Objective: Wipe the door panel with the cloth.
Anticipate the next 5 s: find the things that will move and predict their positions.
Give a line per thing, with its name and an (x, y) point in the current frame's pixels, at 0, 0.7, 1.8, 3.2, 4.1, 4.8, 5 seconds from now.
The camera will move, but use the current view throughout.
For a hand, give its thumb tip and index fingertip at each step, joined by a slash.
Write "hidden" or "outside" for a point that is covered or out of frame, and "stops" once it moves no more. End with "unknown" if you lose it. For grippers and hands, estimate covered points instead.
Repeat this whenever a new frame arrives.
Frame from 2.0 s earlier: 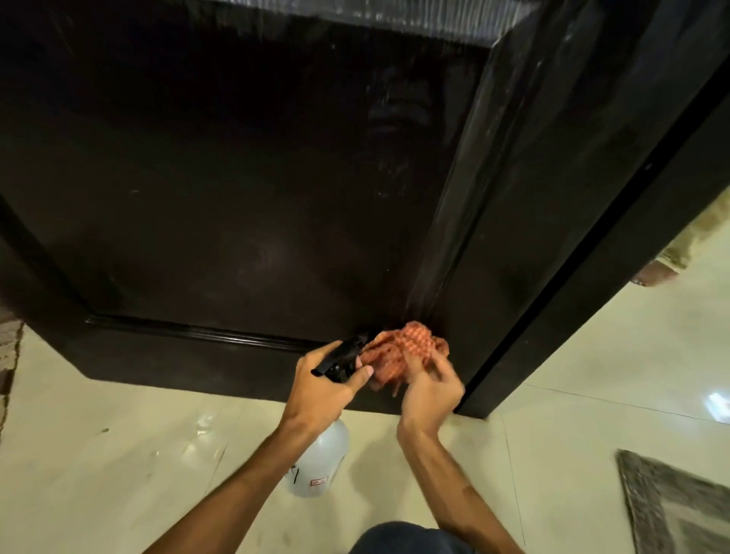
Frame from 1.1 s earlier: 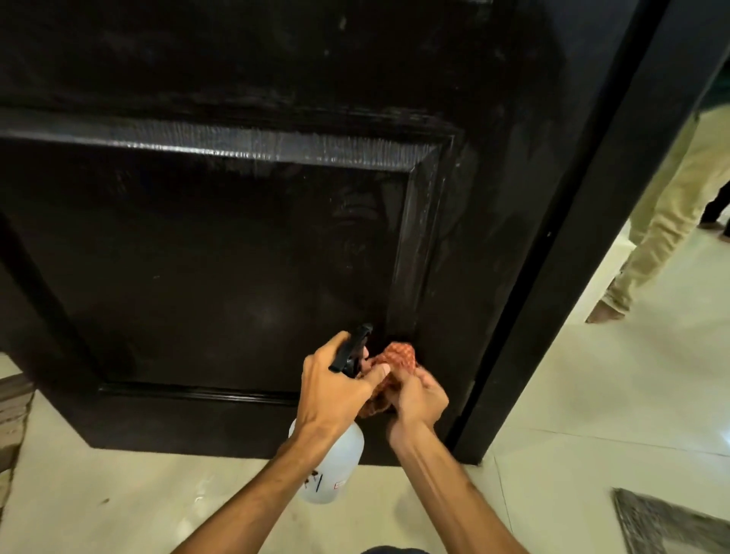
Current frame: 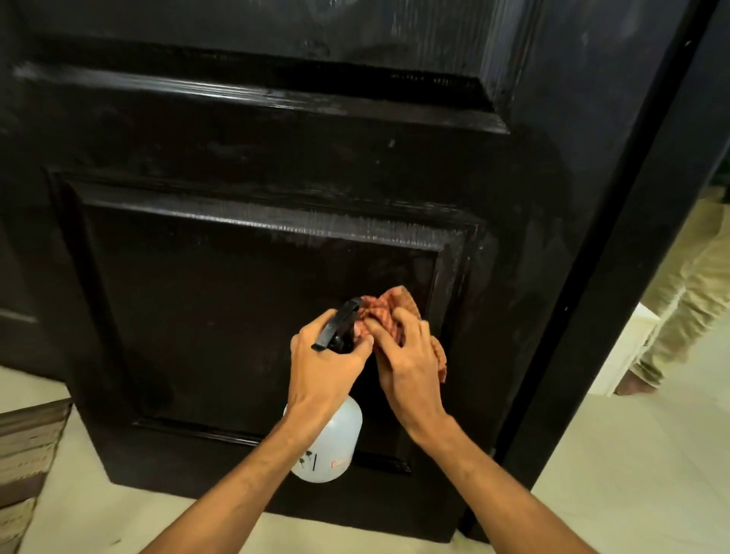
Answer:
translucent spray bottle with black trigger: (327, 431) (332, 404) (174, 368) (188, 325) (325, 342) (366, 358) (374, 366)
red checkered cloth: (394, 323) (447, 244) (327, 247) (270, 201) (475, 287) (459, 269) (485, 284)
left hand: (375, 334)/(364, 327) (378, 312)/(361, 308) (206, 266)/(188, 268) (221, 219)/(198, 207) (376, 248)/(359, 238) (426, 261)/(408, 257) (437, 275)/(419, 269)
right hand: (379, 343)/(375, 317) (451, 262)/(447, 232) (322, 272)/(323, 228) (282, 220)/(262, 165) (442, 302)/(466, 256) (457, 289)/(461, 237) (486, 295)/(490, 247)

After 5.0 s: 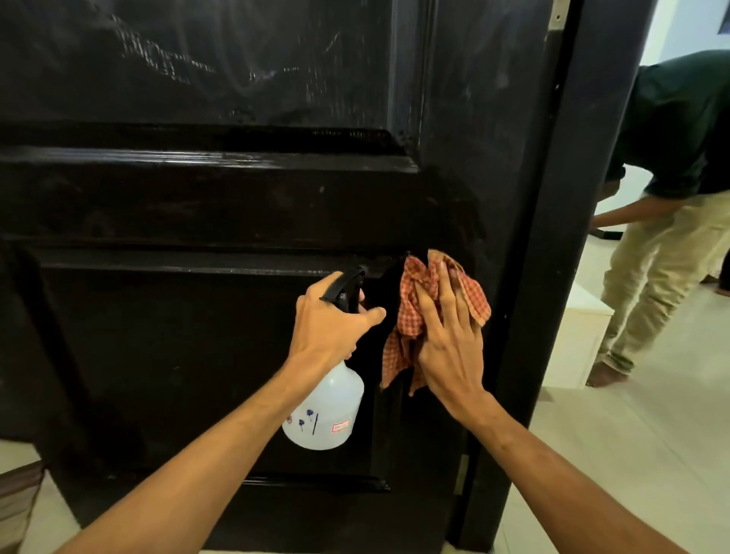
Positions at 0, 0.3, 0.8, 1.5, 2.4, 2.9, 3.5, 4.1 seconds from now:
translucent spray bottle with black trigger: (326, 400) (320, 406) (323, 420) (327, 402) (359, 380) (350, 365) (274, 355) (116, 369)
red checkered cloth: (428, 311) (416, 290) (451, 338) (387, 299) (452, 270) (458, 245) (419, 236) (197, 220)
left hand: (379, 309)/(361, 306) (370, 310)/(357, 311) (374, 326)/(363, 321) (374, 304)/(366, 294) (403, 286)/(389, 281) (391, 269)/(375, 263) (309, 252)/(291, 254) (141, 266)/(123, 266)
right hand: (431, 321)/(428, 277) (419, 309)/(408, 257) (446, 343)/(473, 302) (382, 312)/(374, 268) (437, 278)/(456, 231) (442, 255)/(461, 202) (404, 246)/(418, 188) (195, 231)/(168, 180)

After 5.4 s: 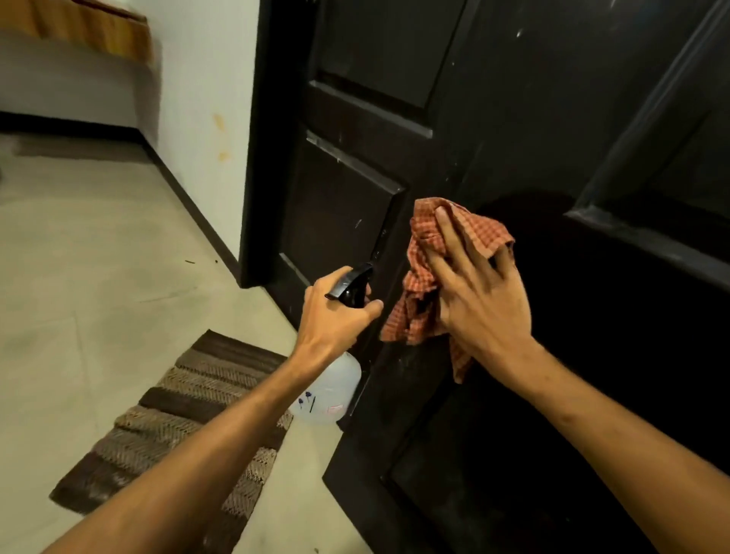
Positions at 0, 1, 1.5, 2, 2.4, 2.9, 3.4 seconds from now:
translucent spray bottle with black trigger: (330, 382) (352, 520) outside outside outside outside outside
red checkered cloth: (445, 272) (437, 435) (485, 516) (580, 546) outside outside outside
left hand: (378, 302)/(366, 295) (391, 433)/(383, 426) (404, 480)/(389, 460) outside/(456, 519) outside outside outside
right hand: (443, 282)/(433, 229) (445, 467)/(436, 407) (499, 550)/(479, 481) outside/(577, 510) outside outside outside

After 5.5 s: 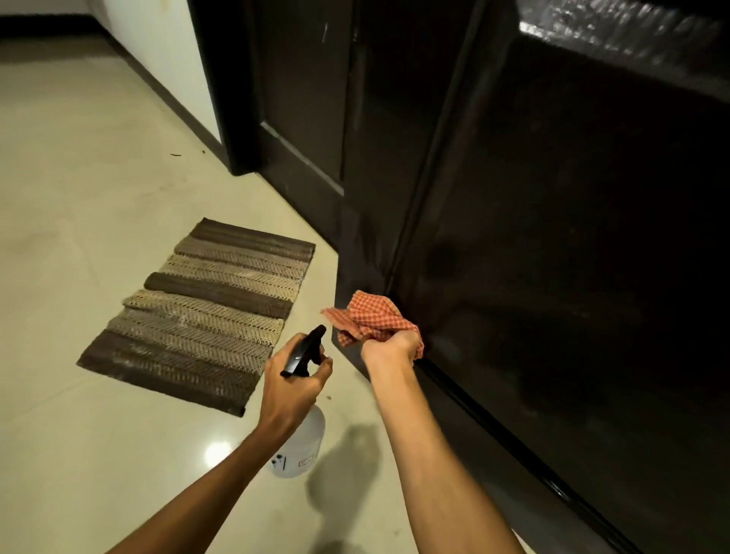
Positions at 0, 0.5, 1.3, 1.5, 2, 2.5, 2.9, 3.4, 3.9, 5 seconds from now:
translucent spray bottle with black trigger: (299, 436) (279, 398) (269, 409) (271, 406) (284, 421) (276, 409) (272, 424) (307, 437) (355, 474) (396, 534)
red checkered cloth: (374, 321) (354, 234) (338, 352) (353, 356) (375, 264) (327, 286) (375, 401) (383, 343) (509, 351) (556, 512)
left hand: (330, 358)/(324, 353) (305, 321)/(298, 318) (290, 342)/(284, 337) (292, 342)/(286, 337) (311, 344)/(303, 339) (298, 335)/(290, 333) (295, 354)/(289, 352) (333, 358)/(326, 353) (400, 382)/(379, 362) (438, 437)/(436, 430)
right hand: (403, 332)/(392, 322) (364, 256)/(356, 222) (345, 369)/(335, 342) (368, 369)/(365, 344) (390, 267)/(390, 248) (345, 309)/(329, 263) (388, 409)/(363, 396) (405, 352)/(387, 324) (552, 367)/(538, 329) (578, 541)/(559, 493)

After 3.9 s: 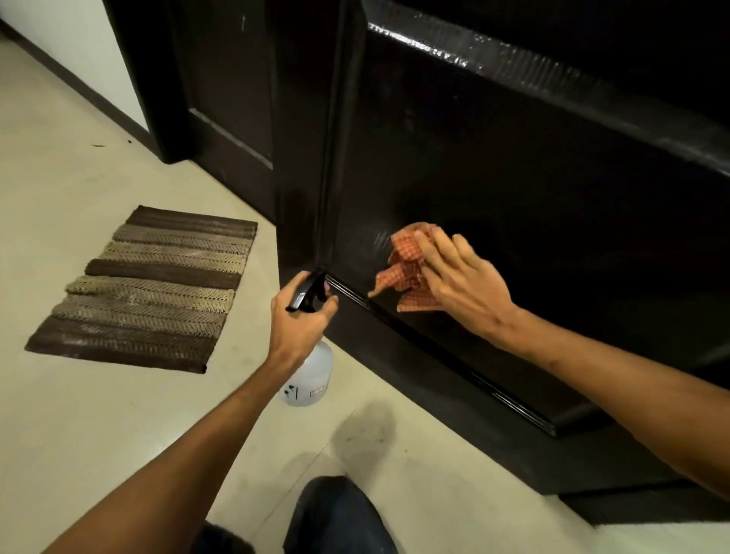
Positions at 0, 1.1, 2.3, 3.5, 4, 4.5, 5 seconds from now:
translucent spray bottle with black trigger: (308, 368) (342, 405) (439, 412) (431, 438) (502, 466) (525, 494) (579, 470)
red checkered cloth: (413, 265) (462, 389) (647, 315) (532, 424) outside (581, 481) outside
left hand: (336, 296)/(320, 287) (370, 338)/(367, 331) (481, 343)/(478, 338) (471, 374)/(470, 368) (553, 400)/(551, 396) (579, 433)/(582, 431) (649, 399)/(646, 396)
right hand: (440, 270)/(432, 247) (476, 403)/(465, 378) (642, 329)/(663, 307) (552, 434)/(592, 444) outside (607, 500)/(606, 497) outside

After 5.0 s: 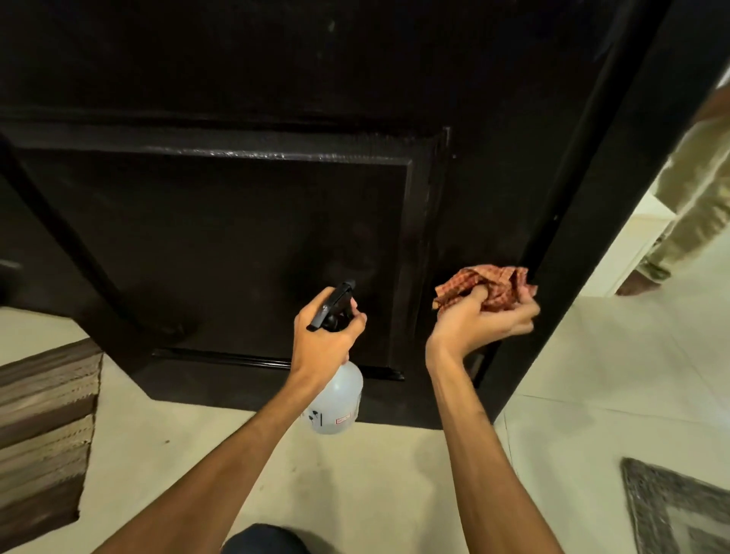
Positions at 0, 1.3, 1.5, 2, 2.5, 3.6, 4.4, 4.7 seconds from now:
translucent spray bottle with black trigger: (335, 392) outside outside outside outside (194, 50) (255, 12) (201, 2)
red checkered cloth: (484, 288) (1, 114) (22, 145) outside outside outside outside outside
left hand: (362, 313)/(356, 312) outside outside outside outside outside outside outside
right hand: (486, 283)/(522, 271) outside (7, 169)/outside outside outside outside outside outside

